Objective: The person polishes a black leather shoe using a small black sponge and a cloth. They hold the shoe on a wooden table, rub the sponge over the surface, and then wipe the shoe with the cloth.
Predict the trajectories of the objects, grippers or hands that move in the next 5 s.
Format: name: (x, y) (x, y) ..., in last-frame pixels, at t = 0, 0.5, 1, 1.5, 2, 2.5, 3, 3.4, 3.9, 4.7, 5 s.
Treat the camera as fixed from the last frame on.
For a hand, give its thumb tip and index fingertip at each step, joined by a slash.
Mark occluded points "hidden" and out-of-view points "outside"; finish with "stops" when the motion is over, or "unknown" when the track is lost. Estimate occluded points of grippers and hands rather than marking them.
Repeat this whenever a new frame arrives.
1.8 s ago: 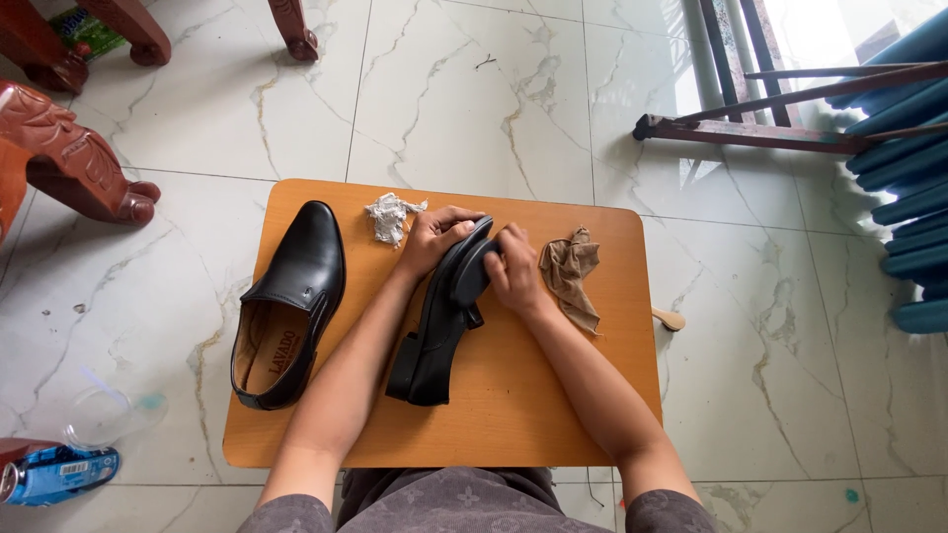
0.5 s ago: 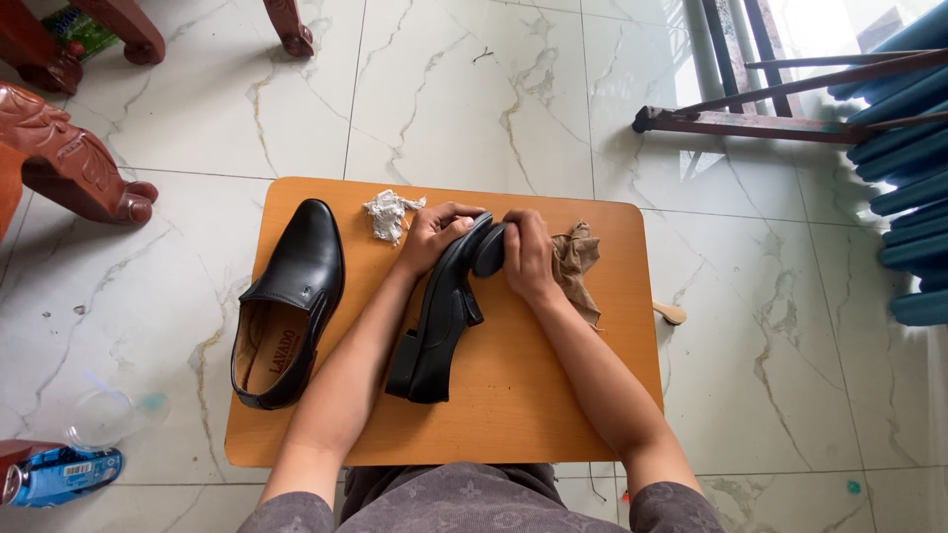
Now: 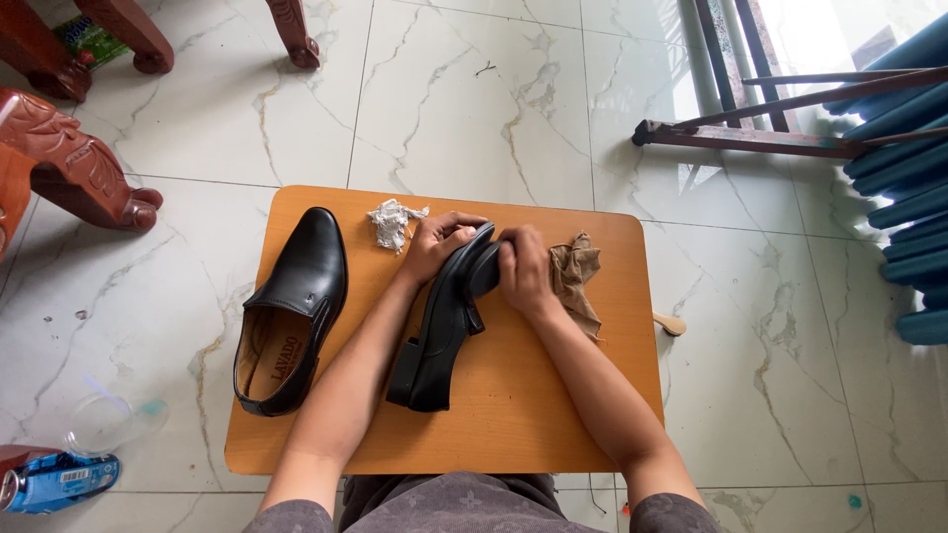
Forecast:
small black polishing sponge: (484, 268) (479, 273) (471, 288) (481, 269) (489, 261) (492, 259) (493, 258) (492, 258) (482, 270) (492, 258) (497, 252)
right hand: (504, 243)/(498, 238) (499, 248)/(487, 243) (489, 259)/(478, 250) (500, 245)/(489, 239) (510, 238)/(500, 234) (515, 235)/(505, 233) (515, 235)/(506, 233) (514, 236)/(504, 233) (502, 246)/(494, 242) (515, 236)/(507, 237) (518, 232)/(512, 236)

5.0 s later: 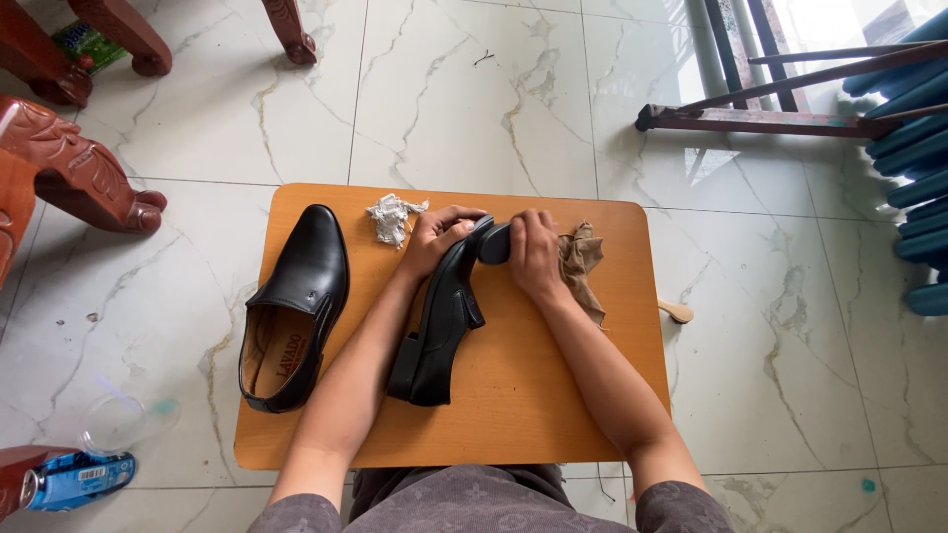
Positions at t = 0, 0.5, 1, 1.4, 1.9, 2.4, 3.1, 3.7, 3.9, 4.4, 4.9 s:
small black polishing sponge: (496, 243) (492, 246) (497, 236) (490, 247) (480, 265) (487, 253) (474, 250) (495, 232) (472, 261) (483, 251) (491, 246)
right hand: (517, 222)/(511, 226) (514, 223)/(505, 226) (521, 215)/(518, 220) (511, 224)/(503, 227) (496, 236)/(486, 239) (505, 228)/(498, 230) (498, 225)/(487, 232) (520, 218)/(507, 221) (494, 236)/(481, 239) (502, 226)/(495, 227) (509, 222)/(517, 247)

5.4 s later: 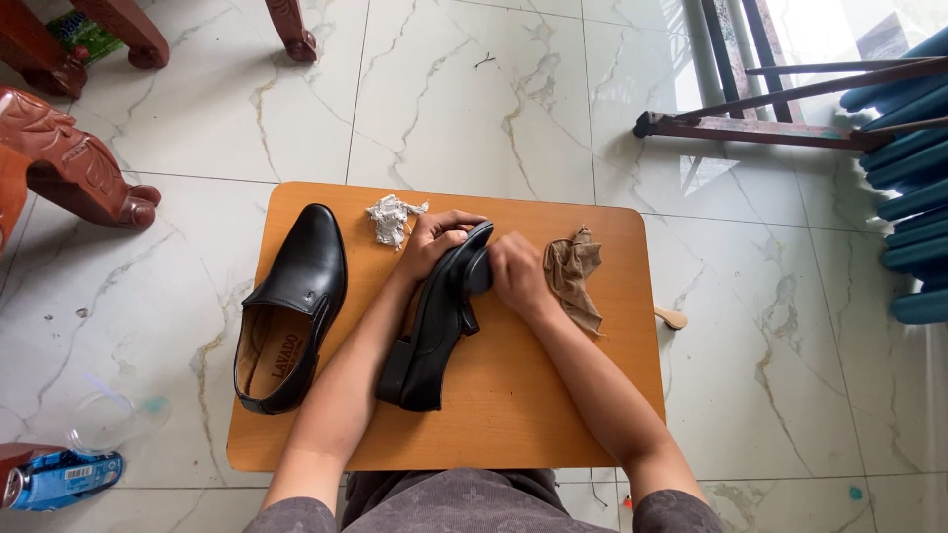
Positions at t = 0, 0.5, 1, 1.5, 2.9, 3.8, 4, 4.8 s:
small black polishing sponge: (476, 272) (467, 290) (467, 286) (463, 289) (487, 249) (487, 247) (510, 225) (508, 231)
right hand: (492, 246)/(494, 262) (475, 256)/(482, 278) (478, 257)/(487, 276) (450, 326)/(487, 289) (459, 283)/(505, 257) (458, 276)/(504, 255) (486, 246)/(525, 238) (481, 251)/(528, 207)

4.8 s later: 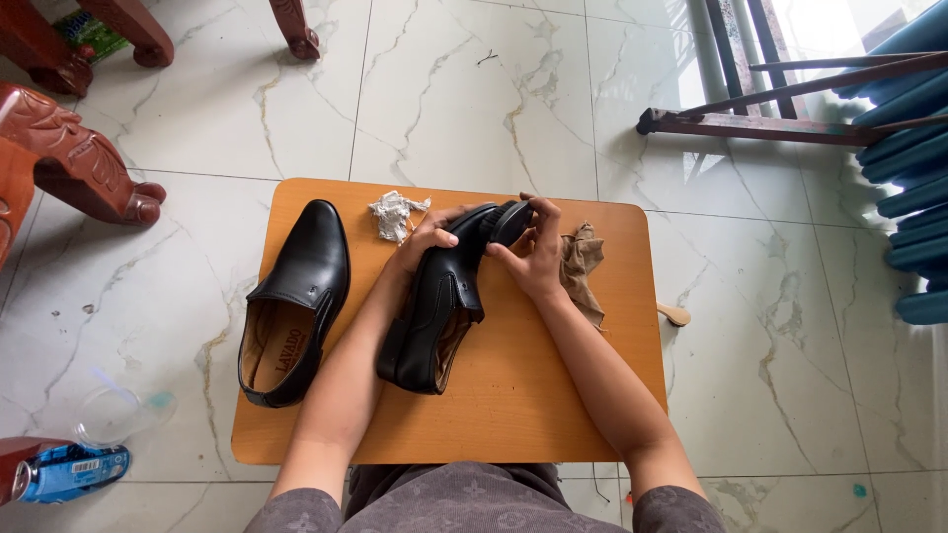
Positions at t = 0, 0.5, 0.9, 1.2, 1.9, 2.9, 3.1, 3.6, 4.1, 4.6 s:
right hand: (483, 245)/(530, 201) (474, 258)/(522, 203) (483, 253)/(521, 200) (495, 257)/(520, 201) (494, 255)/(514, 196) (523, 226)/(514, 202) (524, 217)/(514, 198) (515, 249)/(514, 198) (518, 233)/(512, 195) (513, 242)/(520, 196)

